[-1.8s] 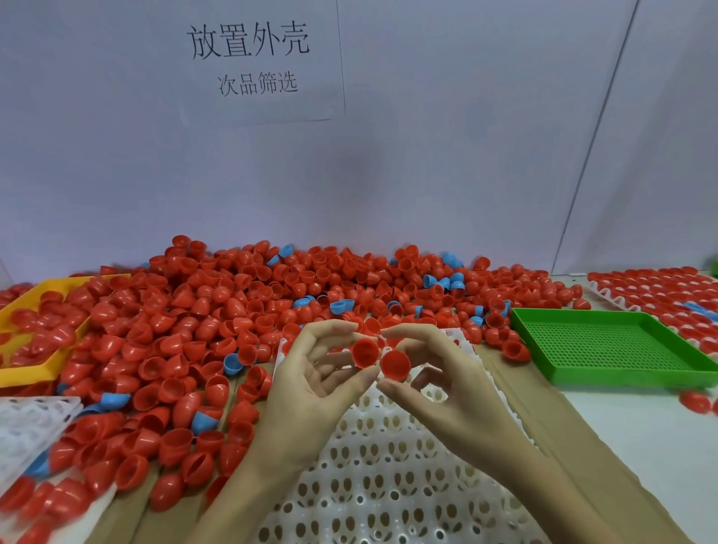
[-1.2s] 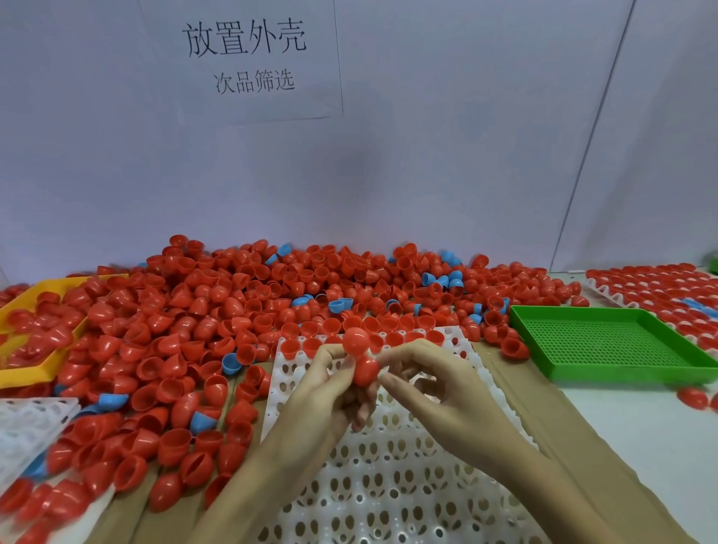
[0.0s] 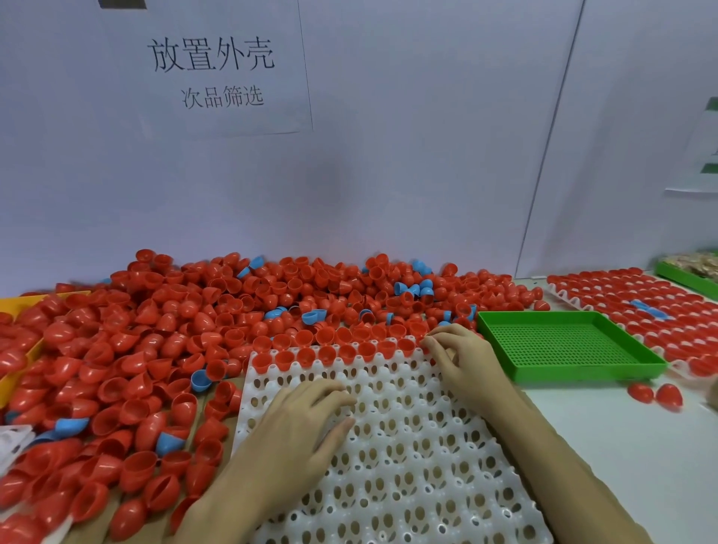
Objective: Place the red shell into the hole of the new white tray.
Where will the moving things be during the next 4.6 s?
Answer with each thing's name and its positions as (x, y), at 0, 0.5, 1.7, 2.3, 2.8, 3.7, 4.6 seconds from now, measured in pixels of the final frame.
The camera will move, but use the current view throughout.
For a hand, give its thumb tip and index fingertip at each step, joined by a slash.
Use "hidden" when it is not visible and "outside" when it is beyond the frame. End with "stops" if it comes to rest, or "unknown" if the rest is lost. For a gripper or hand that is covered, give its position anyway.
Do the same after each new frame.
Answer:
red plastic shell: hidden hidden (390, 279) (353, 377) (344, 372) (341, 380) (252, 390)
left hand: (354, 415)/(362, 392) (352, 413)/(362, 397) (353, 417)/(360, 405) (346, 387)/(340, 340) (345, 385)/(347, 357) (328, 365)/(346, 377) (257, 380)/(264, 367)
right hand: (429, 338)/(423, 344) (390, 299)/(384, 275) (384, 283)/(382, 269) (353, 367)/(349, 377) (354, 386)/(348, 363) (354, 367)/(344, 368) (370, 360)/(354, 374)

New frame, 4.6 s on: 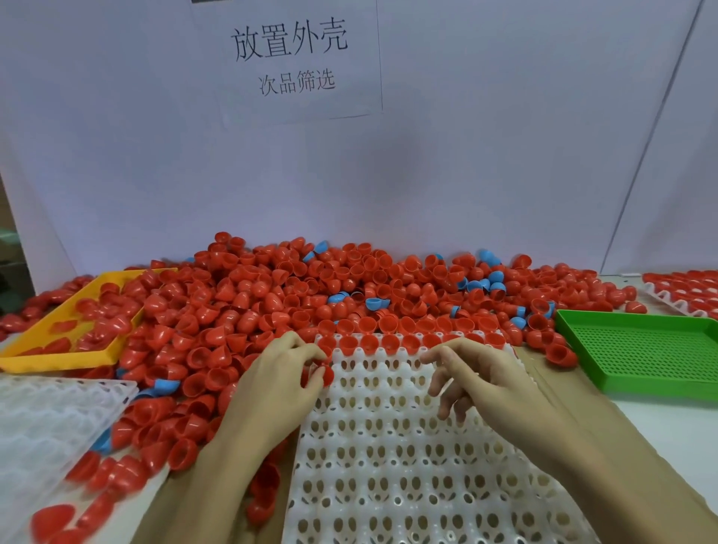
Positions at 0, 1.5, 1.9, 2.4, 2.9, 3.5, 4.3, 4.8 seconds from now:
red plastic shell: hidden (279, 294) (272, 287) (390, 355) (305, 294) hidden hidden hidden
red plastic shell: hidden hidden hidden hidden hidden hidden (246, 313) (339, 335)
left hand: (324, 362)/(331, 350) (272, 305)/(281, 298) (279, 285)/(283, 275) (381, 345)/(394, 336) (298, 297)/(307, 283) (279, 313)/(300, 285) (227, 318)/(239, 292) (348, 343)/(350, 317)
right hand: (441, 352)/(423, 366) (437, 353)/(422, 369) (448, 346)/(430, 360) (409, 380)/(404, 340) (420, 373)/(406, 369) (424, 376)/(409, 387) (425, 374)/(410, 387) (418, 377)/(404, 355)

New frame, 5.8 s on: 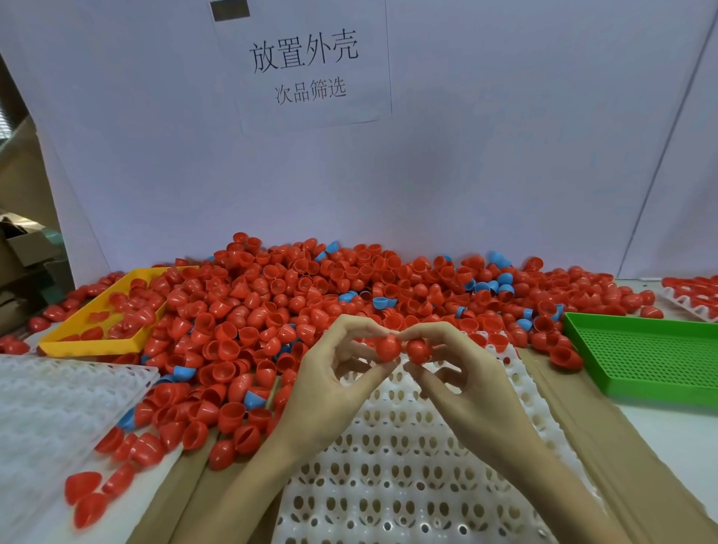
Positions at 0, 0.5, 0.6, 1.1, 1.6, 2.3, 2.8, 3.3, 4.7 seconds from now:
red plastic shell: (403, 349) (406, 356) (407, 359) (394, 348) (329, 356) (349, 362) stops
red plastic shell: hidden hidden hidden hidden hidden hidden hidden (304, 321) (397, 375)
left hand: (398, 359)/(386, 327) (399, 359)/(402, 337) (409, 374)/(406, 341) (389, 350)/(376, 322) (347, 352)/(334, 356) (341, 339)/(345, 338) (296, 336)/(302, 331) (305, 334)/(316, 316) (386, 348)/(391, 361)
right hand: (410, 366)/(400, 341) (420, 337)/(417, 396) (424, 337)/(418, 398) (409, 360)/(410, 345) (428, 356)/(417, 350) (429, 358)/(416, 356) (431, 358)/(415, 358) (427, 362)/(411, 364) (415, 370)/(420, 384)

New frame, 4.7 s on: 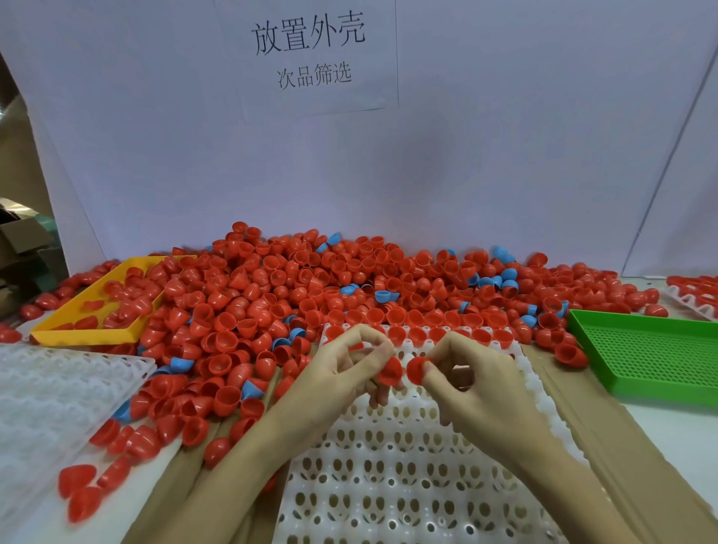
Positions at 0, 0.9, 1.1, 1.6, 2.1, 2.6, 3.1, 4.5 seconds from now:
red plastic shell: (404, 371) (406, 354) (412, 359) (361, 349) (378, 355) (370, 360) stops
left hand: (392, 343)/(396, 356) (398, 359)/(405, 343) (397, 354)/(398, 347) (354, 344)/(360, 333) (382, 365)/(384, 362) (325, 331)/(327, 316) (321, 319)/(322, 290) (388, 361)/(394, 343)
right hand: (420, 365)/(426, 380) (413, 364)/(410, 341) (400, 378)/(419, 354) (411, 366)/(411, 337) (422, 360)/(413, 341) (421, 360)/(410, 343) (426, 355)/(416, 343) (401, 371)/(400, 354)

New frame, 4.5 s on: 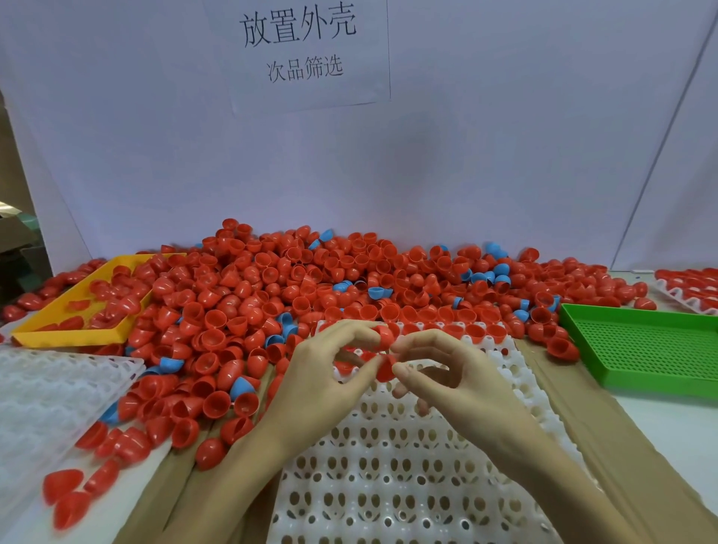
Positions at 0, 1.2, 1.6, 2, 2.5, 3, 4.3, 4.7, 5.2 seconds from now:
red plastic shell: hidden hidden hidden (244, 309) (316, 306) (405, 358) (411, 352) (390, 351) (389, 339)
left hand: (382, 357)/(388, 339) (396, 367)/(393, 363) (405, 374)/(407, 362) (248, 325)/(249, 313) (316, 327)/(315, 293) (408, 381)/(399, 315) (359, 338)/(358, 329) (400, 368)/(392, 334) (388, 350)/(371, 339)
right hand: (395, 367)/(394, 350) (422, 350)/(415, 334) (423, 349)/(415, 338) (425, 350)/(414, 341) (420, 352)/(411, 341) (398, 364)/(392, 341) (418, 344)/(419, 306) (417, 346)/(399, 333) (402, 357)/(399, 327)

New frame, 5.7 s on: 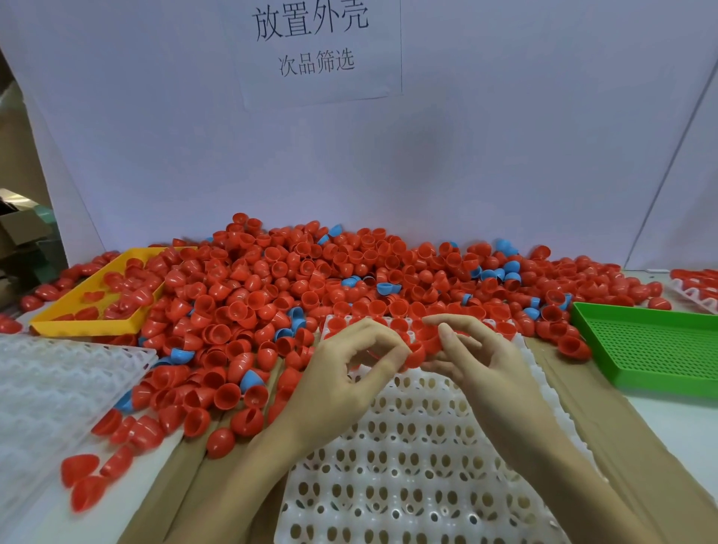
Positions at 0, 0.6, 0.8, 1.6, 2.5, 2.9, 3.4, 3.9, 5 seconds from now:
red plastic shell: hidden hidden hidden hidden (259, 306) (400, 337) (408, 337) (411, 351) (449, 344)
left hand: (402, 350)/(408, 356) (412, 359)/(410, 351) (432, 375)/(424, 364) (437, 379)/(441, 347) (262, 321)/(260, 293) (389, 361)/(387, 326) (385, 345)/(396, 322) (396, 338)/(401, 342) (428, 406)/(423, 344)
right hand: (441, 327)/(424, 322) (461, 334)/(448, 318) (467, 334)/(454, 317) (465, 333)/(453, 321) (466, 336)/(449, 327) (413, 355)/(422, 296) (409, 357)/(409, 327) (435, 327)/(416, 354) (448, 351)/(439, 333)

